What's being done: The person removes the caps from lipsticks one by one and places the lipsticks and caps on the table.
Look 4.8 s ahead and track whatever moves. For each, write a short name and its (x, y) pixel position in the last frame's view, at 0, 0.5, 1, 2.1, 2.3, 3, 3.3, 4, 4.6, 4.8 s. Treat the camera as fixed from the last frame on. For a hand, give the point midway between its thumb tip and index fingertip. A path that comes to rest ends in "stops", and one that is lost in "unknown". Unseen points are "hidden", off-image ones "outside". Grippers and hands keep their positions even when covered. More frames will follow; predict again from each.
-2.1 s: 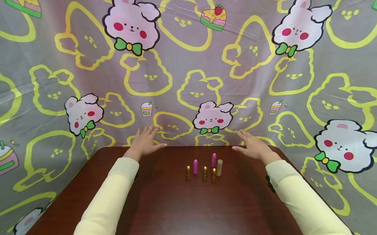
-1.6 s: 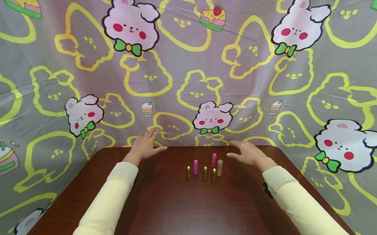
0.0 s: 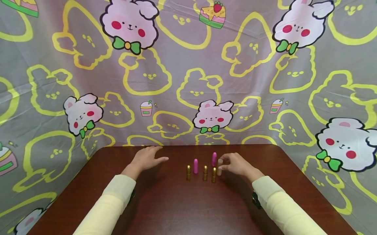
beige lipstick: (219, 172) (219, 172) (220, 170) (213, 150) (210, 147) (203, 138) (200, 136) (196, 133) stops
beige lipstick cap: (220, 163) (220, 163) (222, 163) (220, 146) (218, 144) (212, 137) (210, 135) (206, 133) stops
left hand: (165, 153) (168, 158) (168, 158) (172, 147) (173, 144) (177, 140) (180, 138) (191, 136) stops
right hand: (220, 166) (219, 166) (221, 165) (223, 146) (221, 143) (215, 137) (213, 135) (209, 134) stops

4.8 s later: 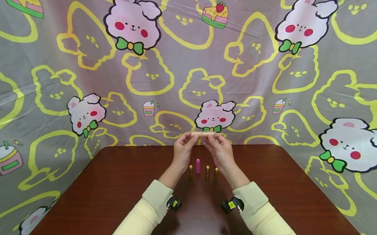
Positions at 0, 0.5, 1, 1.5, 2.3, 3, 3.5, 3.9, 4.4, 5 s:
beige lipstick: (196, 134) (196, 135) (196, 135) (195, 135) (186, 133) (175, 132) (169, 134) (164, 135) (154, 136) (141, 136)
beige lipstick cap: (207, 134) (207, 134) (206, 135) (206, 135) (225, 130) (229, 132) (234, 133) (242, 133) (254, 133) (266, 138)
left hand: (196, 136) (197, 135) (196, 136) (196, 136) (180, 134) (169, 134) (162, 135) (158, 134) (151, 134) (139, 137)
right hand: (209, 134) (208, 135) (207, 135) (208, 135) (227, 130) (232, 131) (237, 131) (244, 132) (256, 132) (266, 136)

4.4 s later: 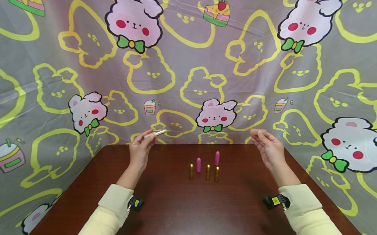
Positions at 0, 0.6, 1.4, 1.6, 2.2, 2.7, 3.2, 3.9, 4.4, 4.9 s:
beige lipstick: (156, 134) (142, 135) (129, 142) (128, 143) (120, 149) (117, 157) (115, 162) (114, 164) (114, 166) (114, 170)
beige lipstick cap: (256, 133) (267, 137) (272, 145) (273, 147) (276, 155) (280, 161) (284, 167) (282, 171) stops
left hand: (152, 133) (140, 135) (129, 142) (128, 143) (120, 149) (116, 157) (114, 161) (113, 164) (112, 167) (113, 170)
right hand: (257, 131) (267, 136) (276, 144) (277, 145) (277, 153) (281, 162) (284, 169) (284, 173) stops

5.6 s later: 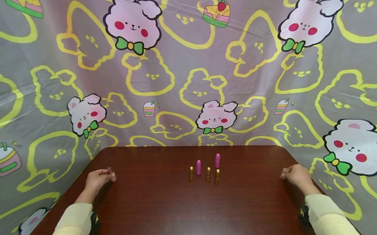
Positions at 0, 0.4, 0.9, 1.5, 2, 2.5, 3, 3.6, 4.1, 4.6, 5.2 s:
gold lipstick: (217, 180) (217, 180) (217, 180) (217, 180) (217, 180) (217, 181) (217, 180) (220, 176) (223, 167) (223, 157) (221, 143)
gold lipstick cap: (217, 172) (217, 172) (217, 172) (217, 172) (217, 172) (218, 172) (218, 173) (222, 168) (226, 160) (230, 150) (230, 140)
left hand: (110, 175) (110, 175) (109, 176) (110, 176) (110, 176) (110, 176) (110, 176) (110, 175) (110, 173) (108, 160) (138, 145)
right hand: (286, 178) (289, 171) (276, 160) (242, 162) (223, 170) (217, 174) (217, 175) (220, 171) (224, 164) (228, 154) (228, 141)

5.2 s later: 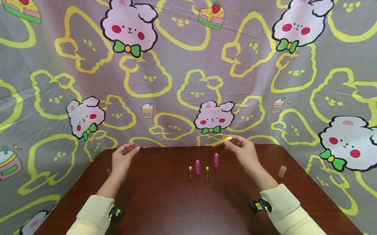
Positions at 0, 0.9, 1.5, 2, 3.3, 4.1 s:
gold lipstick: (219, 142) (207, 137) (203, 138) (199, 141) (190, 140) (175, 140)
gold lipstick cap: (227, 139) (218, 135) (214, 136) (210, 139) (217, 136) (231, 138)
left hand: (137, 146) (182, 140) (197, 140) (199, 141) (187, 141) (173, 142)
right hand: (225, 140) (216, 135) (212, 137) (207, 139) (215, 137) (229, 138)

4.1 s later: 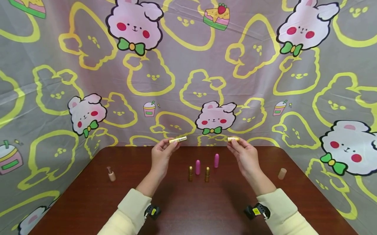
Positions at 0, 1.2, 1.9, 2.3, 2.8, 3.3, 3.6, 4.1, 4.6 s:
gold lipstick: (178, 140) (160, 145) (148, 150) (142, 152) (136, 157) (124, 157) (113, 158) (97, 165) (99, 174)
gold lipstick cap: (233, 139) (254, 147) (261, 158) (262, 165) (263, 171) (263, 175) stops
left hand: (176, 141) (158, 145) (147, 149) (141, 153) (137, 155) (125, 157) (114, 157) (96, 163) (97, 173)
right hand: (231, 139) (254, 147) (260, 160) (262, 168) (263, 175) (263, 179) (264, 180) stops

